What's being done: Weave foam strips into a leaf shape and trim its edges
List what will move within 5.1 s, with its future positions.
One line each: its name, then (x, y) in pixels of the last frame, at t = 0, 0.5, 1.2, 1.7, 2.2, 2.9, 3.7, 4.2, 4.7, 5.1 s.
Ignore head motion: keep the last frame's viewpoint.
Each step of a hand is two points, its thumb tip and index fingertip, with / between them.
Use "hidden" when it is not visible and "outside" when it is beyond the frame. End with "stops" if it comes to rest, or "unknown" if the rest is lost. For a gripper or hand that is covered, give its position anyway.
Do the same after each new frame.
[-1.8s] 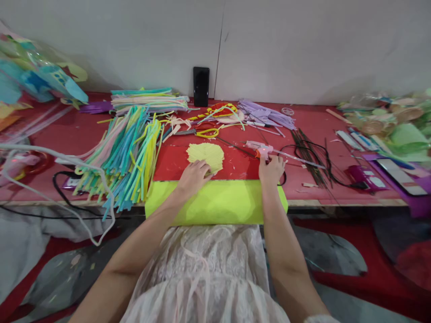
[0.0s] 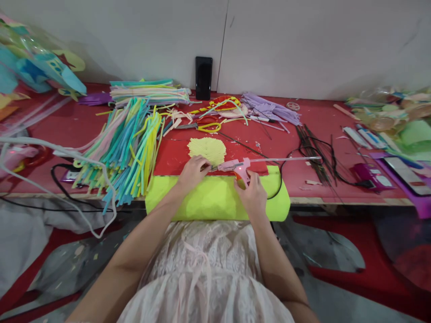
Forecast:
pink hot glue gun: (238, 166) (238, 166) (244, 167) (246, 166) (264, 160) (260, 158) stops
left hand: (209, 167)/(210, 168) (210, 169)/(210, 169) (209, 169)/(211, 169) (209, 169)/(211, 169) (209, 169)/(211, 169) (210, 169)/(211, 168) (210, 169)/(211, 169) (209, 169)/(211, 168) (204, 183)/(206, 169) (205, 186)/(206, 171)
right hand: (236, 179)/(245, 172) (238, 180)/(246, 172) (244, 181)/(251, 172) (244, 180)/(253, 171) (257, 170)/(270, 167) (224, 176)/(219, 165) (222, 178)/(218, 169) (220, 179)/(217, 170) stops

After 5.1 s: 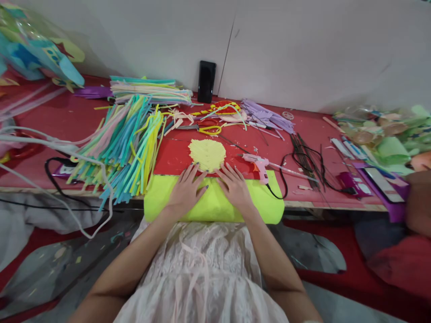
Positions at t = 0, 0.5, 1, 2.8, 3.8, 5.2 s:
pale yellow foam strip: hidden hidden hidden hidden (220, 146) (214, 153)
left hand: (206, 186)/(206, 172) (205, 187)/(206, 171) (205, 187)/(207, 173) (201, 169)/(203, 157) (207, 150)/(210, 149) (210, 151)/(208, 150)
right hand: (219, 181)/(215, 169) (220, 180)/(218, 167) (220, 180)/(218, 166) (228, 120)/(229, 118) (232, 147)/(227, 147) (220, 150)/(218, 154)

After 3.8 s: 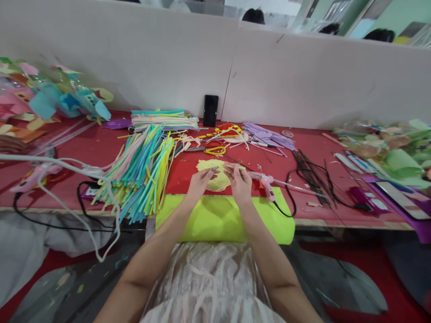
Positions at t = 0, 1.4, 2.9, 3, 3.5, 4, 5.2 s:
pale yellow foam strip: (226, 167) (220, 173) (220, 177) (220, 177) (217, 174) (219, 174) (222, 179)
left hand: (214, 170)/(217, 169) (217, 172)/(215, 171) (222, 179)/(218, 180) (222, 179)/(218, 181) (217, 173)/(212, 175) (218, 174)/(214, 173) (197, 166)/(197, 166)
right hand: (236, 167)/(232, 167) (226, 170)/(224, 174) (223, 175)/(224, 176) (223, 175)/(224, 177) (218, 175)/(219, 177) (221, 174)/(220, 178) (228, 172)/(227, 176)

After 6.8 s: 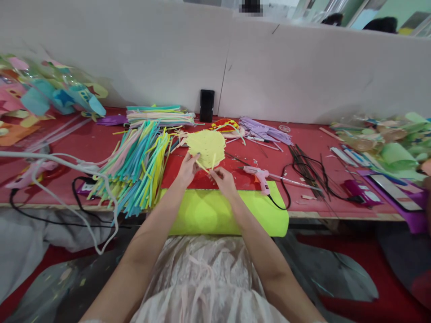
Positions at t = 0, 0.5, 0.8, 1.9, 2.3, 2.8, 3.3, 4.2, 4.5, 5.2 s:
pale yellow woven leaf: (207, 147) (205, 145) (208, 147) (210, 147) (214, 149) (220, 146) (203, 167) stops
pale yellow foam strip: (210, 172) (210, 170) (211, 170) (212, 168) (215, 169) (219, 167) (206, 183) stops
left hand: (200, 155)/(198, 150) (201, 155)/(197, 148) (203, 156)/(199, 149) (209, 161)/(203, 148) (211, 161)/(206, 151) (213, 164)/(210, 155) (200, 175)/(197, 171) (181, 170)/(182, 163) (189, 171)/(194, 165) (202, 184)/(204, 188)
right hand: (210, 170)/(211, 177) (213, 169)/(213, 176) (212, 170)/(213, 175) (215, 165)/(220, 170) (217, 163)/(218, 167) (222, 163)/(222, 160) (216, 173)/(216, 180) (206, 187)/(203, 185) stops

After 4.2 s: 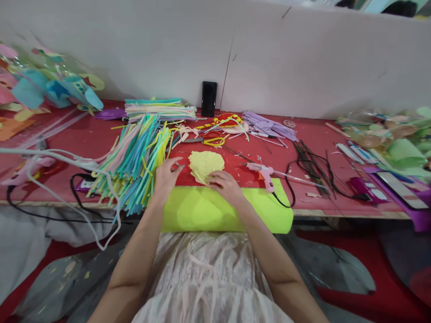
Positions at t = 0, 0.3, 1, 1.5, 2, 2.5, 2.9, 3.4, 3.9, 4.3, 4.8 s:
left hand: (183, 167)/(184, 159) (191, 168)/(196, 162) (205, 182)/(206, 186) (198, 181)/(199, 164) (202, 192)/(200, 174) (204, 197)/(203, 180) (205, 199)/(205, 181) (197, 180)/(199, 176) unknown
right hand: (209, 185)/(206, 183) (211, 184)/(207, 184) (210, 183)/(209, 185) (216, 179)/(213, 180) (209, 184)/(207, 185) (214, 186)/(210, 181) (219, 190)/(214, 179) (221, 177)/(216, 175) (221, 179)/(217, 179) stops

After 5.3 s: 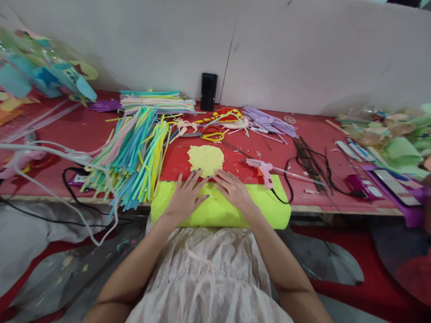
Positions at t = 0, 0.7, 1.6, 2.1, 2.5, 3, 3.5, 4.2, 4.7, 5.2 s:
left hand: (206, 194)/(207, 178) (204, 194)/(204, 178) (204, 191)/(205, 175) (206, 191)/(210, 175) (206, 190)/(210, 175) (203, 188)/(204, 169) (203, 189)/(206, 174) (205, 190)/(210, 176) (205, 176)/(207, 172) (206, 178)/(210, 178)
right hand: (218, 186)/(212, 176) (218, 185)/(212, 176) (222, 179)/(216, 166) (222, 179)/(215, 166) (222, 179)/(216, 165) (221, 179)/(216, 166) (221, 179)/(216, 166) (268, 170)/(276, 171) (265, 167)/(270, 172) (255, 173)/(262, 175)

